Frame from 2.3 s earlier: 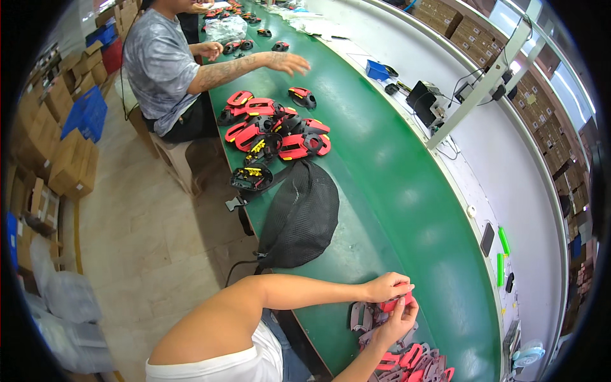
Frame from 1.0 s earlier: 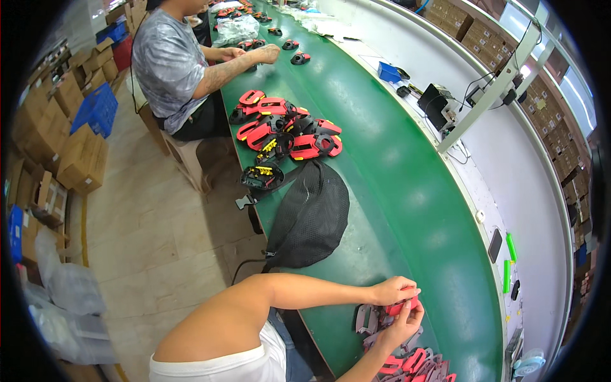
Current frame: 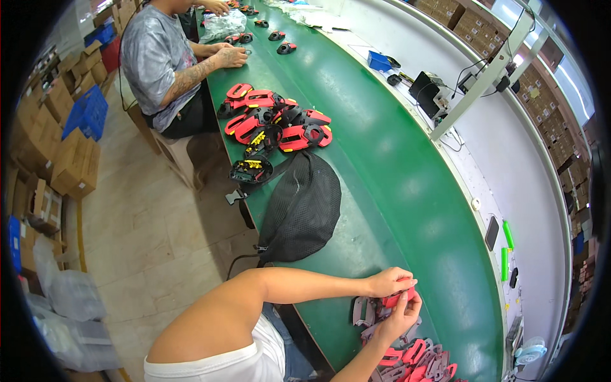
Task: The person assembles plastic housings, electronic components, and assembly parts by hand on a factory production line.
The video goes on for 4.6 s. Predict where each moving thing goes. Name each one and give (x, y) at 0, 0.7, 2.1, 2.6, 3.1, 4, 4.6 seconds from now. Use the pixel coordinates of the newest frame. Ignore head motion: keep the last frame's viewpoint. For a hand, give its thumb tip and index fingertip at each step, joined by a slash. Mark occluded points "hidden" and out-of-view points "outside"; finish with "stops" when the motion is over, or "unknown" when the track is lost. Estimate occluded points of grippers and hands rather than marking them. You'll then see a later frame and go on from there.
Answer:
red plastic housing shell: (397, 297) (398, 297) (398, 296) (398, 299) (404, 300) (394, 278) (395, 280)
left hand: (418, 281)/(403, 288) (418, 282)/(402, 290) (418, 280)/(404, 289) (418, 284)/(403, 292) (412, 290)/(409, 290) (402, 259)/(396, 268) (401, 263)/(389, 270)
right hand: (409, 293)/(412, 291) (408, 293)/(411, 291) (409, 291)/(411, 288) (409, 294)/(411, 291) (408, 295)/(412, 292) (400, 284)/(405, 284) (399, 282)/(402, 283)

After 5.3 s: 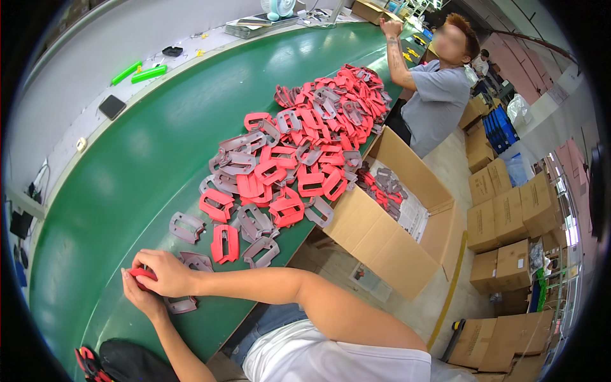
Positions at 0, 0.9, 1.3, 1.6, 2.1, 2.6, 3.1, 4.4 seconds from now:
red plastic housing shell: (142, 277) (134, 277) (132, 272) (134, 280) (135, 285) (130, 281) (126, 281) (154, 274)
left hand: (123, 272)/(136, 267) (114, 277)/(125, 259) (118, 271)/(114, 256) (116, 279)/(118, 259) (111, 278)/(119, 255) (111, 278)/(119, 260) (123, 277)/(113, 265) (135, 261)/(143, 260)
right hand: (141, 277)/(141, 268) (140, 289)/(137, 283) (139, 286)/(131, 270) (142, 294)/(129, 280) (151, 307)/(127, 279) (145, 297)/(124, 273) (140, 296)/(128, 277) (154, 251)/(154, 262)

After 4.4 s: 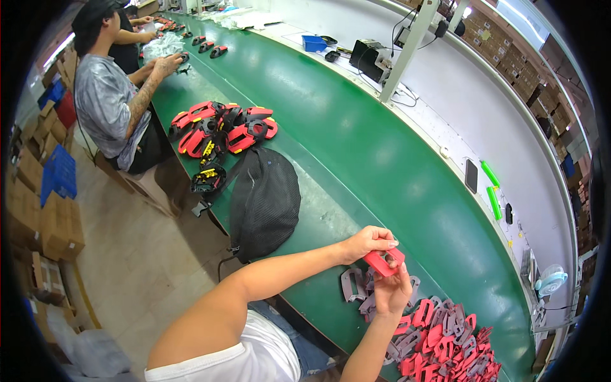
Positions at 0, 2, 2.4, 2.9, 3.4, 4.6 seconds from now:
red plastic housing shell: (384, 260) (386, 240) (387, 242) (386, 241) (389, 241) (403, 249)
left hand: (398, 244)/(396, 249) (379, 236)/(383, 228) (379, 237)/(384, 229) (375, 234)/(382, 227) (382, 235)/(392, 216) outside
right hand: (407, 265)/(397, 264) (393, 250)/(388, 260) (396, 251)/(389, 261) (394, 250)/(391, 257) (398, 252)/(394, 257) (403, 252)/(399, 259)

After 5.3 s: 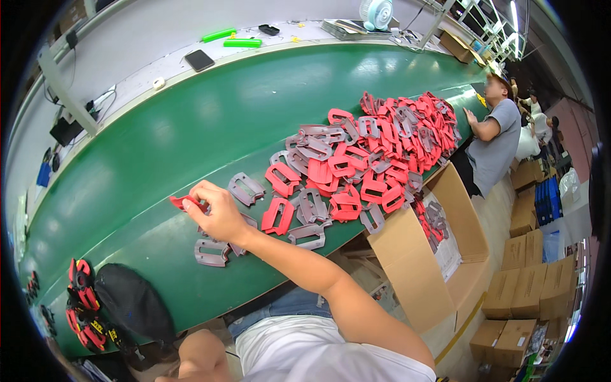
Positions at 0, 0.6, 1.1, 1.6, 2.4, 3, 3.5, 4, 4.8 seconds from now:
red plastic housing shell: (188, 202) (190, 202) (189, 203) (194, 211) (182, 214) (178, 209) (175, 209) (167, 215) (169, 208)
right hand: (186, 203)/(192, 204) (190, 201)/(196, 204) (190, 203)/(195, 206) (194, 208)/(197, 209) (196, 207)/(196, 204) (188, 212)/(186, 206) (184, 212)/(184, 202) (180, 213)/(187, 215) (174, 225)/(182, 224)

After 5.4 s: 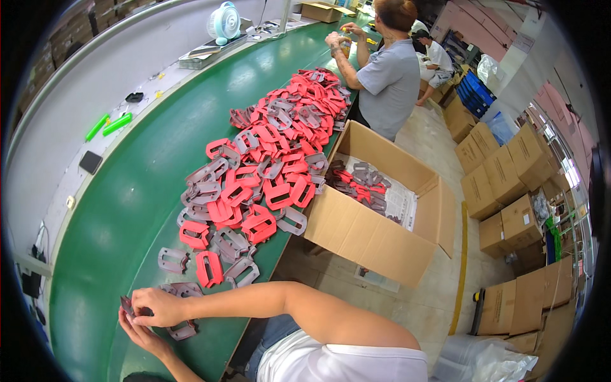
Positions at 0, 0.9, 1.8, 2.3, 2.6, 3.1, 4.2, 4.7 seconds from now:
red plastic housing shell: (131, 308) (136, 294) (136, 289) (136, 288) (132, 289) (137, 296) (142, 292) (143, 289)
left hand: (129, 320)/(122, 307) (136, 297)/(137, 290) (144, 292)/(140, 286) (139, 294)/(137, 288) (138, 293)/(138, 289) (139, 293)/(143, 294) (132, 295)/(139, 286) (140, 295)/(144, 286)
right hand: (141, 325)/(145, 317) (141, 289)/(142, 287) (150, 288)/(144, 289) (150, 288)/(142, 283) (146, 288)/(140, 280) (150, 305)/(127, 291) (145, 294)/(133, 280) (149, 298)/(136, 281)

